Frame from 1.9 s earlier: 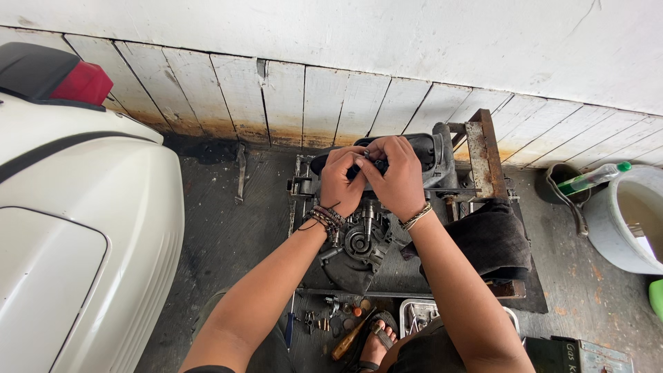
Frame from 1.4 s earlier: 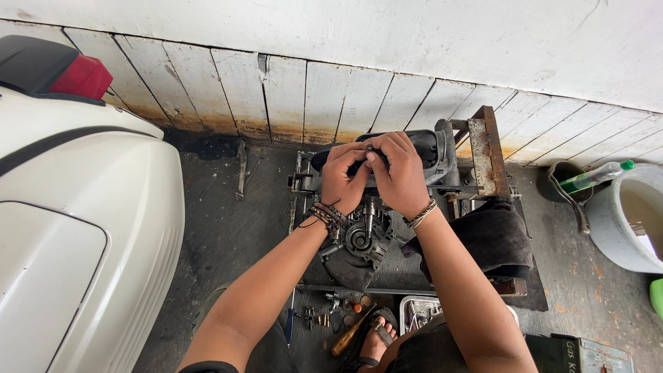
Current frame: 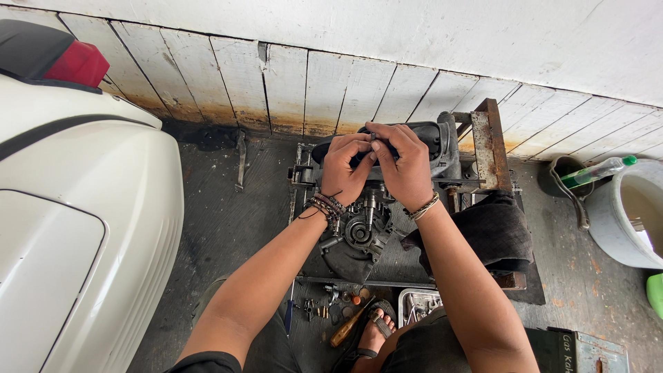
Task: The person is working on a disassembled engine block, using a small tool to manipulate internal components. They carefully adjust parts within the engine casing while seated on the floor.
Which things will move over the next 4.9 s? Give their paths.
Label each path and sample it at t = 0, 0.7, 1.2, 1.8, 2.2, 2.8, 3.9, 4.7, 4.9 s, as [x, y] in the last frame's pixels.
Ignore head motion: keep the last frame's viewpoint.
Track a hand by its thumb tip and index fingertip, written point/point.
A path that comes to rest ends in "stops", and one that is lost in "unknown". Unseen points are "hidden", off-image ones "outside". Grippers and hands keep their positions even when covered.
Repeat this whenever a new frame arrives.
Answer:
thin metal rod with coil spring: [373, 140] [395, 131] [388, 134] [387, 132] [402, 141] [381, 149] [394, 147] [398, 157] [399, 159]
left hand: [374, 145]/[375, 151] [377, 139]/[378, 130] [369, 136]/[368, 125] [362, 131]/[366, 123] [383, 156]/[381, 145] [387, 157]/[380, 120] [376, 144]/[388, 156] [382, 154]/[392, 155] [386, 156]/[395, 154]
right hand: [377, 138]/[368, 120] [403, 129]/[407, 113] [406, 137]/[408, 129] [414, 137]/[413, 128] [421, 133]/[420, 121] [404, 138]/[404, 122] [418, 152]/[409, 145] [405, 162]/[404, 152] [409, 158]/[405, 156]

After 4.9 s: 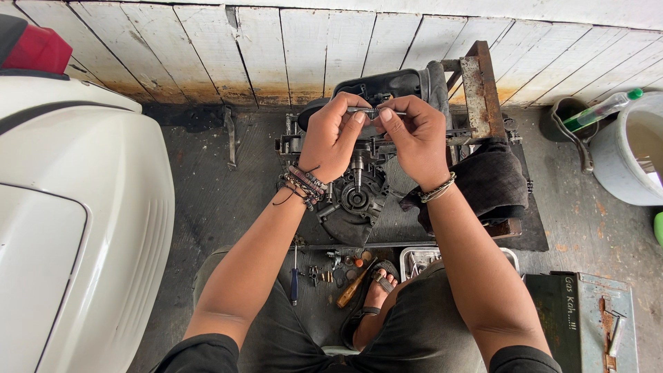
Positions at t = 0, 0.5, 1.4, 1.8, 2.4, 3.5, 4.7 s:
thin metal rod with coil spring: [374, 111] [375, 111] [370, 122] [370, 122] [375, 126] [369, 135] [379, 140]
left hand: [359, 108]/[369, 106] [358, 106]/[371, 109] [366, 120]/[363, 125] [361, 119]/[357, 133] [369, 121]/[363, 130] [366, 123]/[359, 145] [358, 123]/[355, 143]
right hand: [385, 109]/[381, 108] [388, 104]/[382, 112] [376, 113]/[374, 141] [372, 115]/[374, 144] [387, 116]/[382, 147] [370, 132]/[380, 162] [388, 116]/[376, 160]

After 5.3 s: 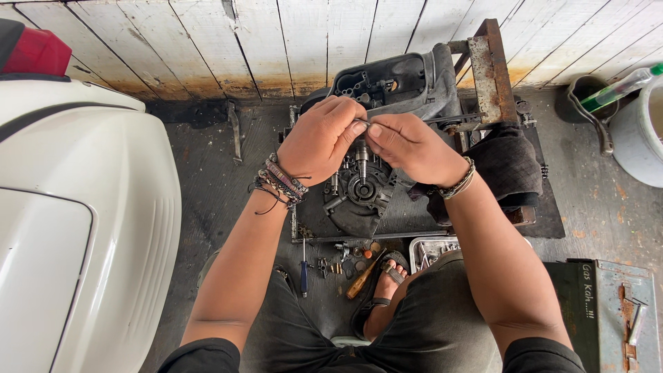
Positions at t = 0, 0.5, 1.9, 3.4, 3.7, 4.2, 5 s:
left hand: [361, 117]/[361, 125] [352, 111]/[341, 146] [359, 117]/[365, 122] [357, 119]/[369, 125] [352, 111]/[364, 120] [361, 116]/[370, 132] [362, 122]/[372, 136]
right hand: [372, 126]/[369, 153] [366, 129]/[374, 157] [370, 120]/[382, 149] [400, 99]/[382, 125] [383, 121]/[385, 108] [371, 123]/[372, 118] [378, 123]/[376, 125]

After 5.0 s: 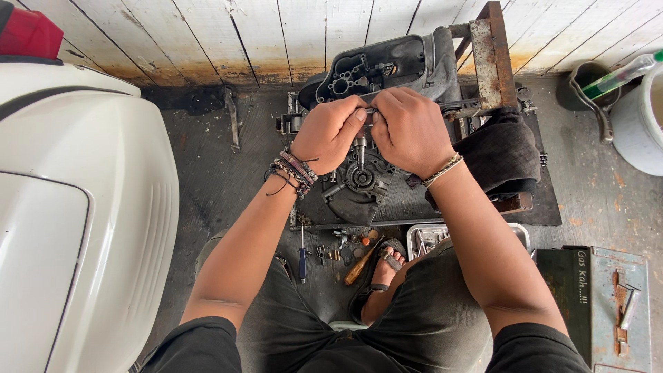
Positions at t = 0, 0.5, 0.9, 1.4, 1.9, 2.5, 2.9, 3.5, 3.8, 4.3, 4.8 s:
left hand: [359, 104]/[369, 119] [366, 109]/[372, 119] [368, 110]/[369, 118] [366, 110]/[365, 112] [362, 107]/[369, 104] [366, 112]/[366, 108] [368, 113]/[367, 110] [368, 109]/[366, 108] [368, 109]/[368, 104] [371, 114]/[373, 110] [367, 111]/[365, 108]
right hand: [376, 106]/[373, 108] [377, 112]/[382, 119] [380, 116]/[382, 121] [380, 113]/[382, 116] [386, 99]/[380, 113] [377, 105]/[374, 108] [376, 111]/[382, 121] [379, 110]/[378, 114] [382, 100]/[378, 112] [384, 107]/[384, 121] [379, 108]/[378, 118]

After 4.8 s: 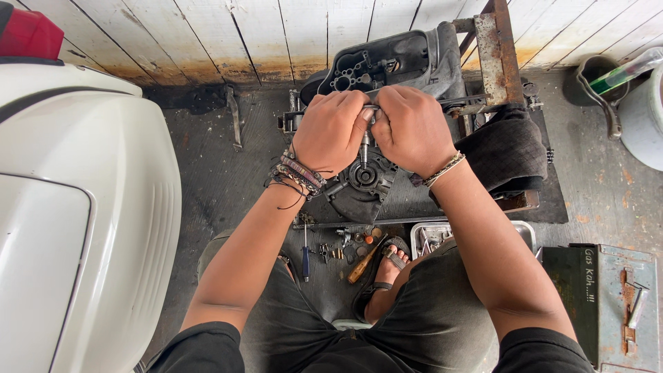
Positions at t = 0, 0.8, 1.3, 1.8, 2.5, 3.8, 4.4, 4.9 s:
thin metal rod with coil spring: [372, 107] [375, 110] [377, 107] [378, 106] [359, 154] [305, 221] [301, 216] [326, 209]
blue-handled screwdriver: [306, 255] [306, 255] [306, 255] [306, 255] [306, 255] [306, 255] [307, 259] [345, 234]
left hand: [369, 109]/[368, 106] [372, 112]/[369, 114] [369, 109]/[375, 104] [371, 108]/[374, 99] [357, 155]/[357, 155] [307, 224]/[306, 217] [300, 214]/[300, 212] [328, 207]/[324, 207]
right hand: [382, 106]/[380, 116] [382, 113]/[385, 121] [387, 104]/[383, 112] [385, 106]/[380, 101] [364, 152]/[362, 152] [306, 243]/[312, 240] [313, 243]/[315, 234] [346, 213]/[338, 202]

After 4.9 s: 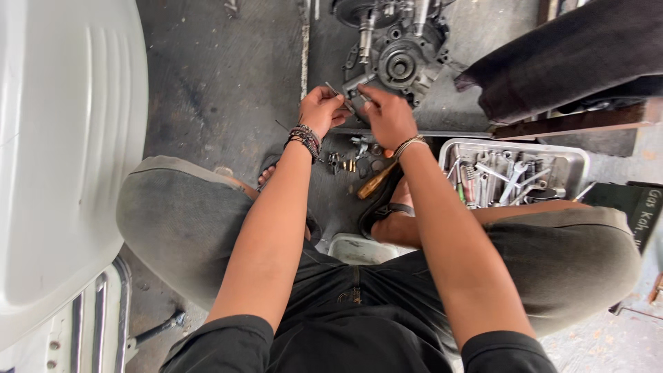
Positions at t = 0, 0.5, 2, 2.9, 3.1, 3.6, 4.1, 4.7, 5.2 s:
thin metal rod with coil spring: [340, 98] [356, 89] [366, 81] [366, 80] [367, 79] [368, 77] [368, 74] stops
blue-handled screwdriver: [374, 108] [398, 118] [418, 106] [417, 92] [415, 91] [414, 89] [419, 85] stops
left hand: [342, 97]/[338, 96] [361, 90]/[356, 86] [360, 88]/[366, 94] [359, 88]/[367, 86] [363, 90]/[368, 87] [364, 86]/[365, 88] [366, 83]/[368, 90] [364, 82]/[368, 83] [363, 82]/[366, 81]
right hand: [366, 104]/[357, 89] [380, 101]/[376, 91] [375, 101]/[371, 86] [378, 99]/[370, 83] [378, 99]/[370, 83] [380, 99]/[371, 81] [382, 96]/[374, 79] stops

